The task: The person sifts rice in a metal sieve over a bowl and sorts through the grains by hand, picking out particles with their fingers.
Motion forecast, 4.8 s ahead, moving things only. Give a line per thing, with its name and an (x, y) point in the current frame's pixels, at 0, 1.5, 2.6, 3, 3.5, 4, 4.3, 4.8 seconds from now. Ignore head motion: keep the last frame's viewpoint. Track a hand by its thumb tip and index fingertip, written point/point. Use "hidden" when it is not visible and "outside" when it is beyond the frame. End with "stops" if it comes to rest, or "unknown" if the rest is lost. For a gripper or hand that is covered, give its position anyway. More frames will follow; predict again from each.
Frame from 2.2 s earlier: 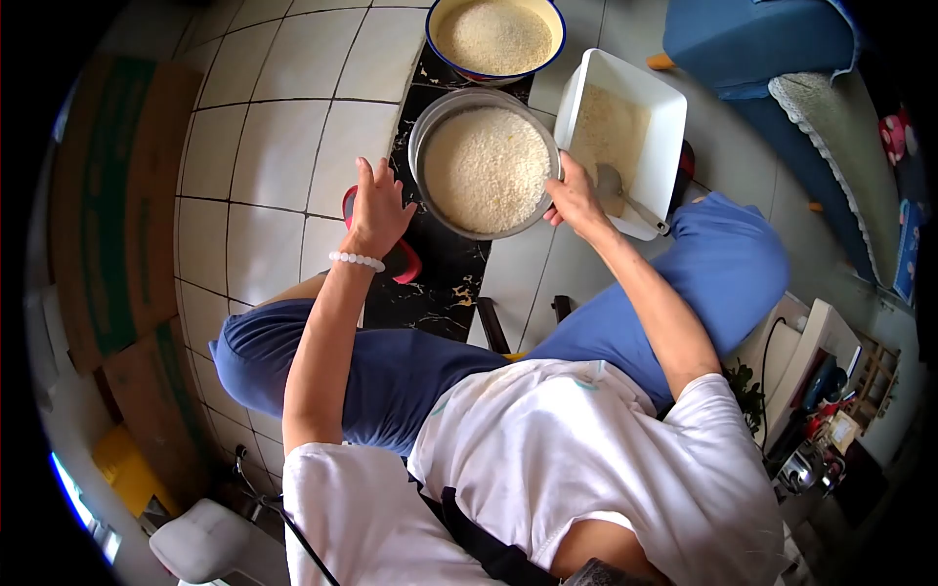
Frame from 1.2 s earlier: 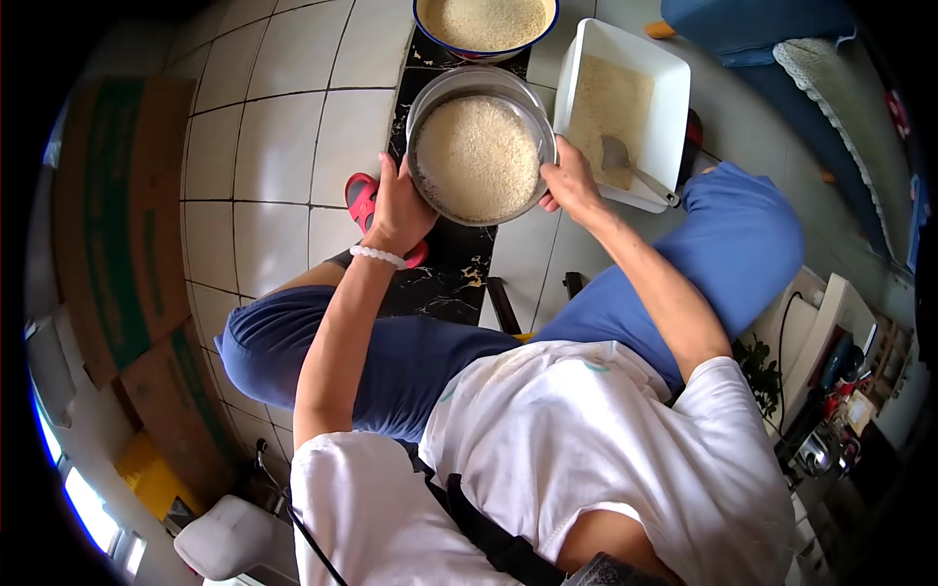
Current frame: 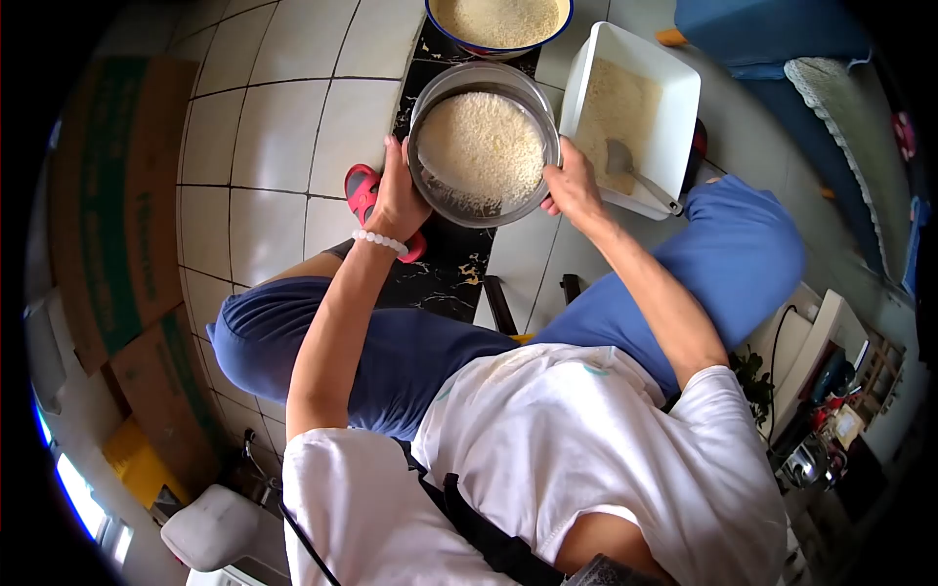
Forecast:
round metal sieve with rice: (484, 155) (488, 147) (511, 126) (514, 119) (497, 141) (500, 129) (528, 118) (533, 122)
left hand: (380, 138)/(422, 130) (377, 141)/(408, 130) (366, 123)/(402, 121) (360, 122)/(397, 118) (375, 121)/(419, 115) (414, 123)/(449, 109) (452, 173)/(458, 110) (452, 207)/(442, 117)
right hand: (554, 163)/(546, 143) (560, 160)/(555, 145) (571, 151)/(564, 139) (572, 149)/(564, 133) (566, 155)/(557, 142) (580, 137)/(567, 121) (625, 119)/(608, 106) (648, 125)/(633, 67)

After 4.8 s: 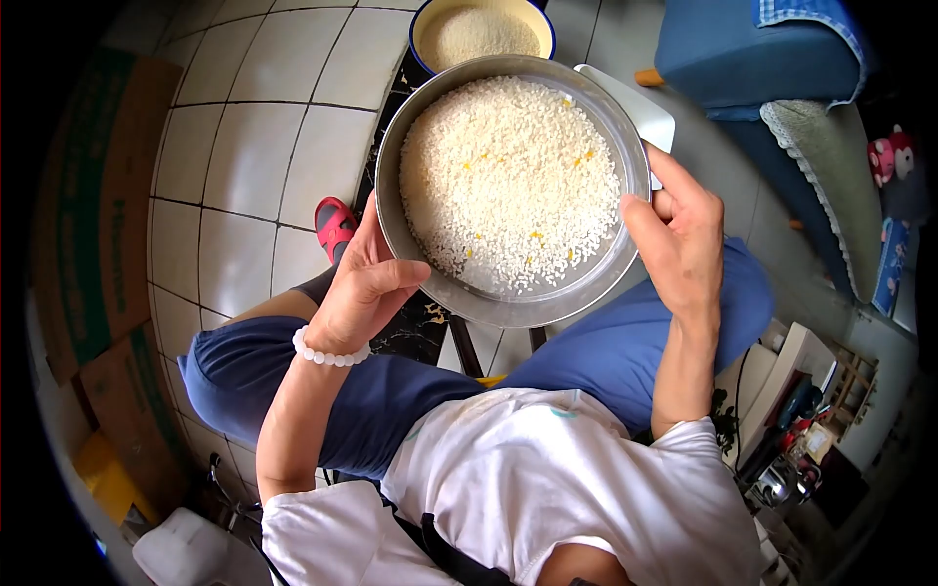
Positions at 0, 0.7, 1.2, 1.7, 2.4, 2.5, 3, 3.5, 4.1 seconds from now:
round metal sieve with rice: (513, 190) (513, 205) (514, 204) (511, 206) (507, 210) (507, 210) (508, 212) (517, 227) (518, 231)
right hand: (629, 199)/(618, 136) (642, 216)/(633, 145) (645, 214)/(636, 142) unknown

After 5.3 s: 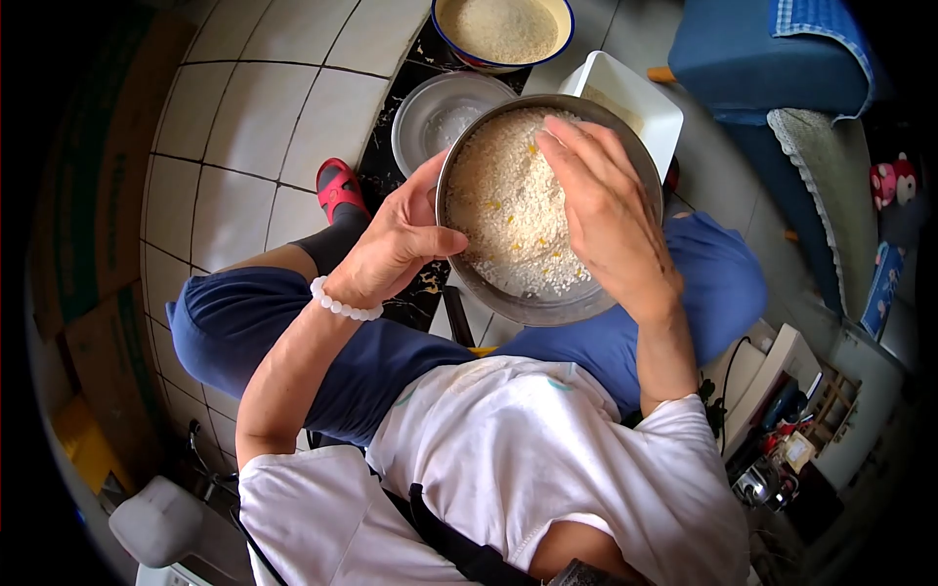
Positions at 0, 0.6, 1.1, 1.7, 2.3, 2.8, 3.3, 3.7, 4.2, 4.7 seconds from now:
round metal sieve with rice: (550, 208) (552, 212) (556, 215) (555, 222) (545, 191) (542, 186) (536, 176) stops
left hand: (469, 245)/(480, 150) (471, 246)/(485, 153) (468, 246)/(486, 155) (473, 252)/(489, 157) (456, 232)/(468, 137) (452, 226)/(462, 133) (444, 218)/(450, 127) stops
right hand: (576, 186)/(546, 135) (547, 257)/(525, 239) (566, 207)/(544, 167) (540, 219)/(508, 171) (581, 242)/(586, 211) (519, 275)/(517, 228) (544, 295)/(542, 260) (586, 226)/(587, 188) (506, 292)/(498, 275) (501, 303)/(490, 274)

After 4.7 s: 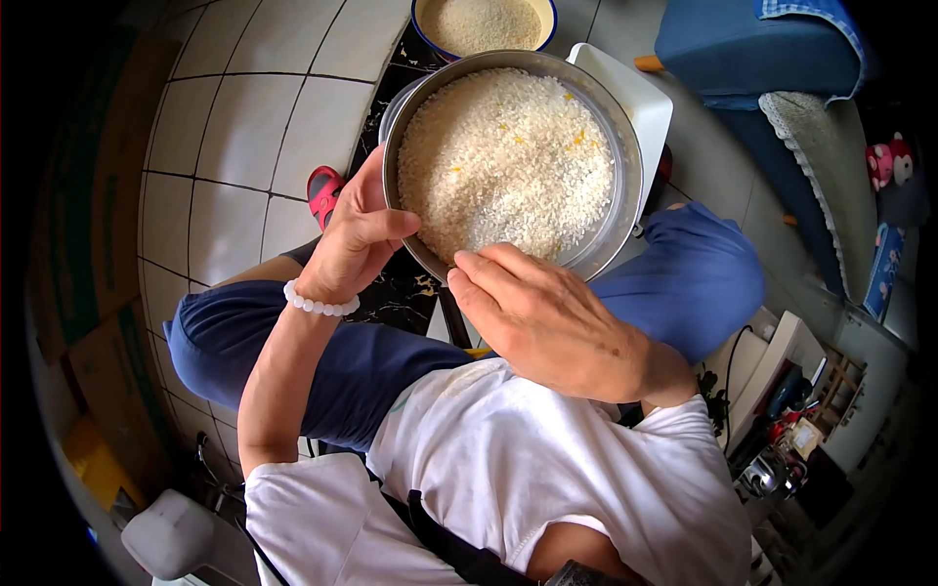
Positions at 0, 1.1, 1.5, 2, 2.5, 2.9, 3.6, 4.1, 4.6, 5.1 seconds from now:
round metal sieve with rice: (513, 176) (534, 213) (533, 211) (536, 221) (533, 214) (522, 193) (520, 189) (523, 198) (531, 215) (533, 225)
left hand: (419, 223)/(425, 137) (451, 246)/(464, 153) (451, 245)/(465, 155) (452, 252)/(472, 162) (447, 247)/(463, 154) (430, 236)/(444, 141) (424, 234)/(436, 138) (431, 240)/(444, 143) (445, 249)/(460, 152) (452, 259)/(462, 158)
right hand: (485, 309)/(472, 279) (510, 234)/(464, 190) (535, 225)/(517, 202) (519, 252)/(505, 240) (558, 204)/(533, 165) (543, 288)/(529, 275) (524, 236)/(516, 180) (502, 257)/(486, 225) (534, 205)/(506, 159) (477, 233)/(465, 208)

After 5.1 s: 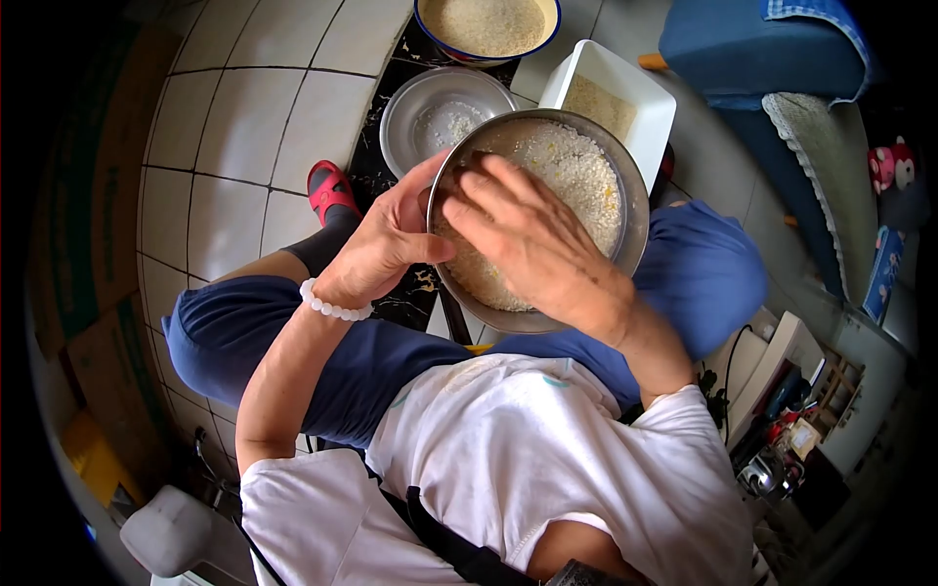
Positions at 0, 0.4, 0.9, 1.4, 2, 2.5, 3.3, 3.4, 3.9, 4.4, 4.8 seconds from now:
round metal sieve with rice: (538, 221) (531, 203) (522, 182) (517, 177) (516, 176) (517, 176) (517, 179) (517, 179) (518, 174) (520, 182) (522, 188)
left hand: (456, 255)/(467, 153) (449, 242)/(459, 142) (433, 231)/(443, 134) (427, 223)/(434, 128) stops
right hand: (481, 228)/(469, 204) (509, 246)/(515, 245) (480, 284)/(455, 264) (569, 235)/(539, 208) (601, 199)/(573, 150) (605, 193)/(579, 145) (556, 233)/(533, 193) (538, 266)/(512, 227) (506, 258)/(482, 220) (605, 179)/(579, 126) (521, 240)/(494, 206)

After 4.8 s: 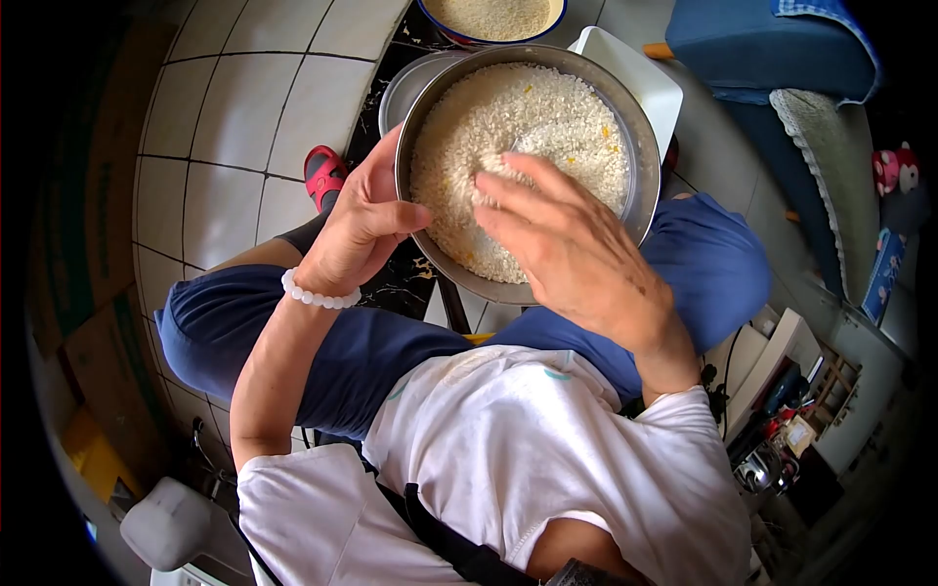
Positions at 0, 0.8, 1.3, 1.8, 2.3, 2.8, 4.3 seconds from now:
round metal sieve with rice: (528, 174) (522, 162) (524, 161) (522, 155) stops
right hand: (525, 230)/(498, 193) (540, 244)/(535, 188) (530, 226)/(531, 175) (523, 275)/(515, 226) (506, 277)/(500, 255) (553, 205)/(543, 163) (518, 207)/(476, 164)

